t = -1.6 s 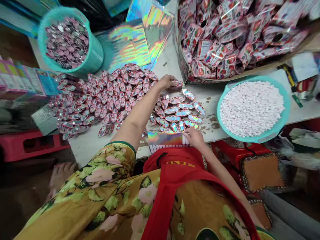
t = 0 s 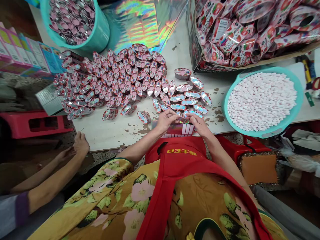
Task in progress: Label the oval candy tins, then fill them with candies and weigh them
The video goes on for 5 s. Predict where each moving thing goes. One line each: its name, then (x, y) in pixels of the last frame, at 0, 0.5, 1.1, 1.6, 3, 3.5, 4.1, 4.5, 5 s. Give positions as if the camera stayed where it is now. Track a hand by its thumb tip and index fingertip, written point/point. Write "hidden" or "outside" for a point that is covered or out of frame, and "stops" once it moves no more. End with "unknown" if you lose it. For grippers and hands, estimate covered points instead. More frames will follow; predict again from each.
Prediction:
holographic sticker strip: (183, 119) (183, 93) (183, 88) stops
holographic sticker strip: hidden hidden hidden hidden hidden hidden (173, 114) (159, 101) (165, 101)
left hand: (180, 115)/(175, 116) (177, 91)/(177, 93) (175, 87)/(173, 87) (177, 130)/(181, 128) (174, 71)/(174, 67) (176, 126)/(178, 123) (164, 114)/(162, 115) (147, 100)/(144, 102) (157, 99)/(156, 100)
right hand: (187, 117)/(185, 118) (188, 94)/(189, 95) (190, 86)/(192, 85) (185, 122)/(184, 125) (192, 69)/(193, 69) (180, 124)/(182, 125) (178, 112)/(179, 113) (167, 97)/(166, 97) (167, 102)/(169, 105)

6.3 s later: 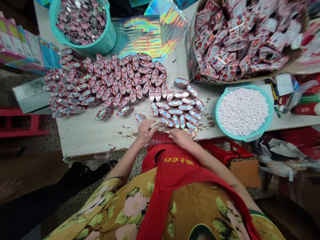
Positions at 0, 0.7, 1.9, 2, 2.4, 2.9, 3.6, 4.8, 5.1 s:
holographic sticker sheet: (162, 136) (249, 53) hidden hidden hidden (234, 54) stops
large bunch of labelled oval tins: (175, 115) (177, 114) (133, 118) (129, 119) (100, 123) (98, 124) stops
small bunch of labelled oval tins: (189, 97) (189, 97) (189, 97) (189, 97) (189, 97) (189, 97) (191, 109) (173, 113) (172, 112)
left hand: (158, 126)/(157, 122) (199, 134)/(201, 124) (137, 143)/(140, 137) (130, 143)/(134, 138) (105, 138)/(105, 132) (151, 115)/(152, 105) (197, 107)/(194, 102) (159, 105)/(158, 100) (149, 113)/(152, 111)
right hand: (170, 135)/(170, 135) (221, 89)/(226, 81) (140, 120)/(147, 113) (133, 121)/(141, 115) (102, 120)/(109, 112) (177, 107)/(187, 104) (184, 114)/(200, 104) (171, 125)/(179, 105) (172, 125)/(178, 103)

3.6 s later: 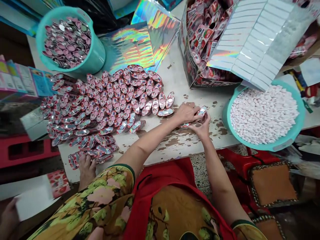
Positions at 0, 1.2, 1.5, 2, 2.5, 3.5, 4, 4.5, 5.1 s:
small bunch of labelled oval tins: (195, 117) (175, 124) (174, 124) (175, 129) (140, 144) (131, 141) stops
bunch of pink oval tins: (138, 92) (138, 92) (138, 92) (138, 92) (138, 92) (145, 99) (163, 115) (167, 115) (171, 115)
oval candy tin: hidden hidden hidden hidden hidden hidden (107, 83) (109, 85) (156, 89)
oval candy tin: hidden hidden hidden hidden hidden hidden (170, 69) (169, 70) (179, 90)
left hand: (203, 116)/(197, 109) (158, 119)/(156, 113) (148, 129)/(151, 126) (179, 127)/(176, 118) (145, 139)/(141, 134) (116, 74)/(115, 78) (153, 90)/(151, 91) (118, 88)/(113, 80) (162, 93)/(160, 84)
right hand: (187, 125)/(205, 111) (175, 140)/(180, 116) (175, 140)/(179, 113) (174, 140)/(180, 116) (141, 153)/(141, 133) (119, 72)/(131, 76) (156, 90)/(161, 93) (163, 72)/(171, 62) (179, 97)/(178, 91)

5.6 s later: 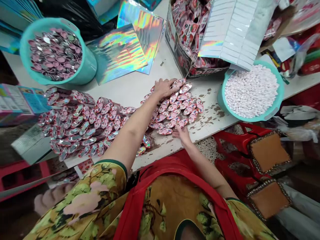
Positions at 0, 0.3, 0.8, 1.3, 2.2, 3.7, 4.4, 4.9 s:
holographic sticker sheet: (236, 30) (236, 30) (236, 30) outside (185, 152) (173, 145) (180, 145) (180, 145)
bunch of pink oval tins: (174, 109) (175, 107) (176, 106) (176, 106) (171, 107) (172, 102) stops
holographic sticker strip: hidden hidden hidden hidden hidden hidden (179, 138) (181, 128)
left hand: (180, 88)/(176, 78) (177, 107)/(172, 90) (175, 131)/(176, 120) (183, 118)/(177, 107) (172, 154)/(174, 153) (177, 142)/(178, 138) (176, 139)/(170, 140) (178, 130)/(173, 131)
right hand: (175, 123)/(178, 126) (182, 125)/(184, 129) (241, 76)/(257, 68) outside (195, 126)/(194, 115) (180, 138)/(180, 139) (184, 132)/(179, 131) (184, 128)/(188, 131)

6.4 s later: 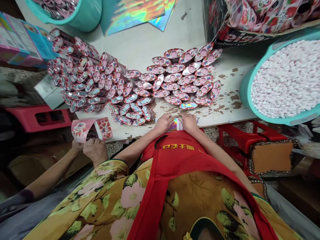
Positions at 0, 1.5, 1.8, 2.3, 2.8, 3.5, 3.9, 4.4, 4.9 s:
left hand: (174, 121)/(175, 118) (168, 98)/(167, 98) (164, 95)/(160, 94) (172, 122)/(174, 119) (172, 127)/(170, 127) (174, 94)/(172, 95) (175, 92)/(174, 93) (169, 109)/(170, 110) (169, 126)/(166, 127)
right hand: (180, 120)/(180, 117) (181, 101)/(181, 104) (181, 99)/(186, 96) (177, 119)/(177, 119) (177, 116)/(178, 117) (186, 102)/(186, 104) (186, 97)/(187, 99) (170, 120)/(171, 117) (173, 116)/(173, 118)

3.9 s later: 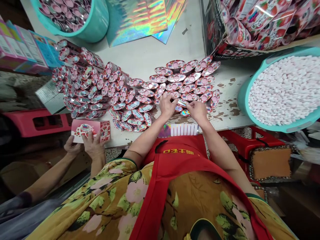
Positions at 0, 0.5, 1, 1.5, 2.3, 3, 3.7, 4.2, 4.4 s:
holographic sticker strip: hidden hidden hidden (180, 109) (189, 96) stops
left hand: (176, 100)/(175, 101) (170, 116)/(171, 117) (169, 132)/(167, 133) (175, 105)/(173, 107) (169, 117)/(167, 119) (164, 131)/(162, 132) (156, 106)/(155, 108) (153, 101)/(150, 102) (160, 116)/(162, 117)
right hand: (187, 105)/(187, 107) (171, 127)/(172, 124) (173, 122)/(173, 124) (184, 110)/(186, 114) (170, 123)/(171, 121) (170, 121)/(170, 122) (167, 107)/(169, 110) (166, 96)/(169, 93) (163, 120)/(164, 118)

